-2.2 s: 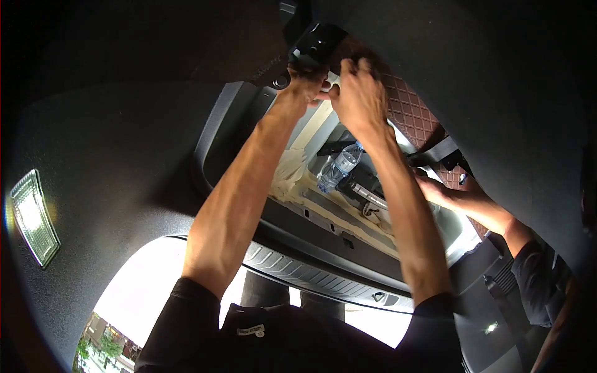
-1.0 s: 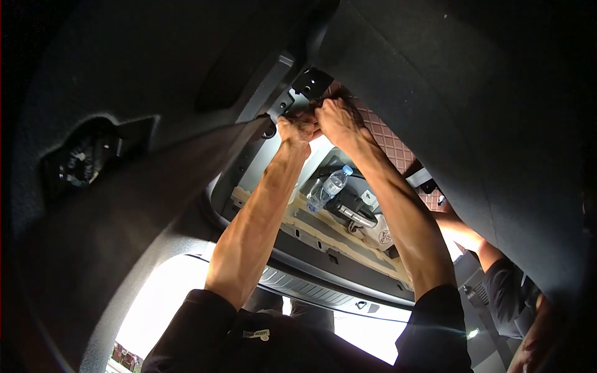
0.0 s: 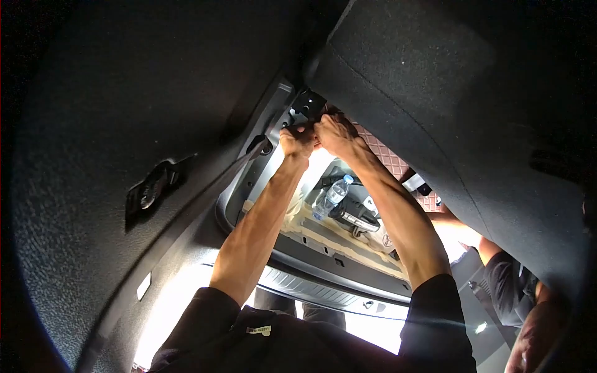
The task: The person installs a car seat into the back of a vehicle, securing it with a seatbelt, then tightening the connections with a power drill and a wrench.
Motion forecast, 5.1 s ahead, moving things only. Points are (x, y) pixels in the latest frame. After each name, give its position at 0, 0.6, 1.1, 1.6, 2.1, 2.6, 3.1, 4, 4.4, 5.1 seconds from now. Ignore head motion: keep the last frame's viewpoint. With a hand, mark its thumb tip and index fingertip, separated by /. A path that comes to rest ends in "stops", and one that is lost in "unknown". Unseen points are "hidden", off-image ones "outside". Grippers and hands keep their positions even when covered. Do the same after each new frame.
dark seat belt strap with metal anchor and bolt: (210, 186) (210, 186) (210, 186) (210, 186) (210, 186) (210, 186) (210, 186) (223, 157) (229, 147) (242, 143)
left hand: (308, 124)/(303, 124) (295, 131)/(296, 136) (304, 116)/(313, 117) (317, 117)/(324, 122) (315, 119)/(320, 118) (309, 120)/(315, 117) (300, 128)/(296, 123) (300, 133)/(298, 120) (292, 140)/(297, 120) (296, 136)/(300, 113)
right hand: (321, 135)/(320, 133) (331, 117)/(321, 122) (322, 119)/(318, 117) (326, 122)/(319, 122) (322, 124)/(314, 126) (320, 122)/(314, 126) (308, 129)/(308, 123) (304, 111)/(307, 118) (305, 112)/(303, 114) (311, 114)/(303, 110)

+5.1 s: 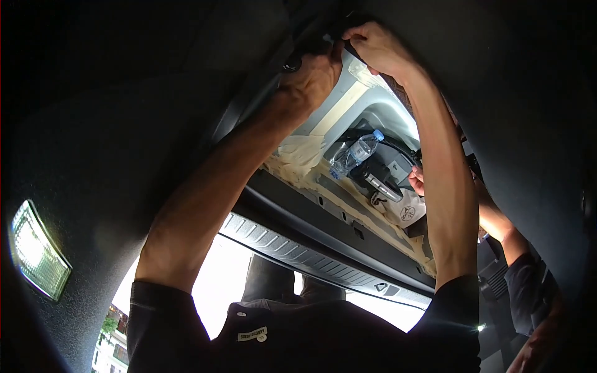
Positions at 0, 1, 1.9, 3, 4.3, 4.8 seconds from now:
dark seat belt strap with metal anchor and bolt: (261, 42) (322, 44) hidden hidden hidden hidden
left hand: (327, 68)/(335, 42) (326, 66)/(334, 43) (328, 55)/(321, 44) (333, 37)/(332, 34) (335, 43)/(335, 32) (328, 37)/(325, 35)
right hand: (353, 40)/(341, 37) (361, 42)/(364, 32) (350, 35)/(358, 27) (360, 35)/(362, 34) (359, 36)/(360, 35) (357, 42)/(363, 42)

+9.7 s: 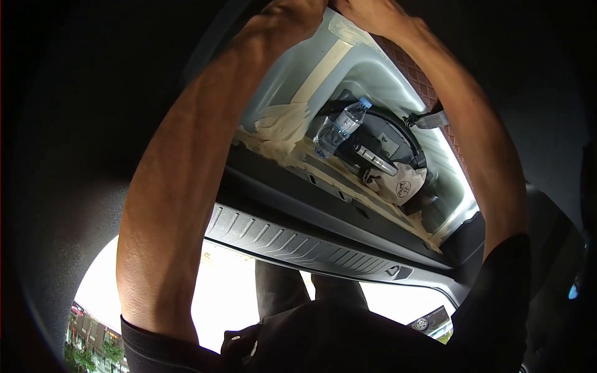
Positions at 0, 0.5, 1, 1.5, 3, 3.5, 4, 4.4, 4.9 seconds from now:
left hand: outside (286, 28)/(284, 3) (289, 33)/(285, 3) (307, 7)/(295, 8) (318, 5)/(304, 12) (323, 3)/(308, 9) outside/(309, 2) outside outside

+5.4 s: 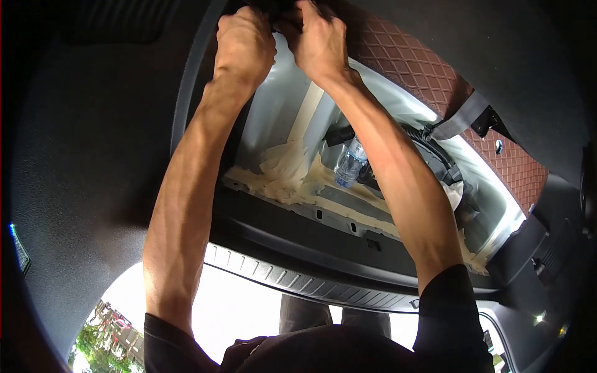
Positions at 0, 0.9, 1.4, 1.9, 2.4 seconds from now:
left hand: (270, 19)/(262, 36) (271, 27)/(263, 36) (272, 34)/(267, 44) (275, 41)/(257, 31) (269, 37)/(258, 33)

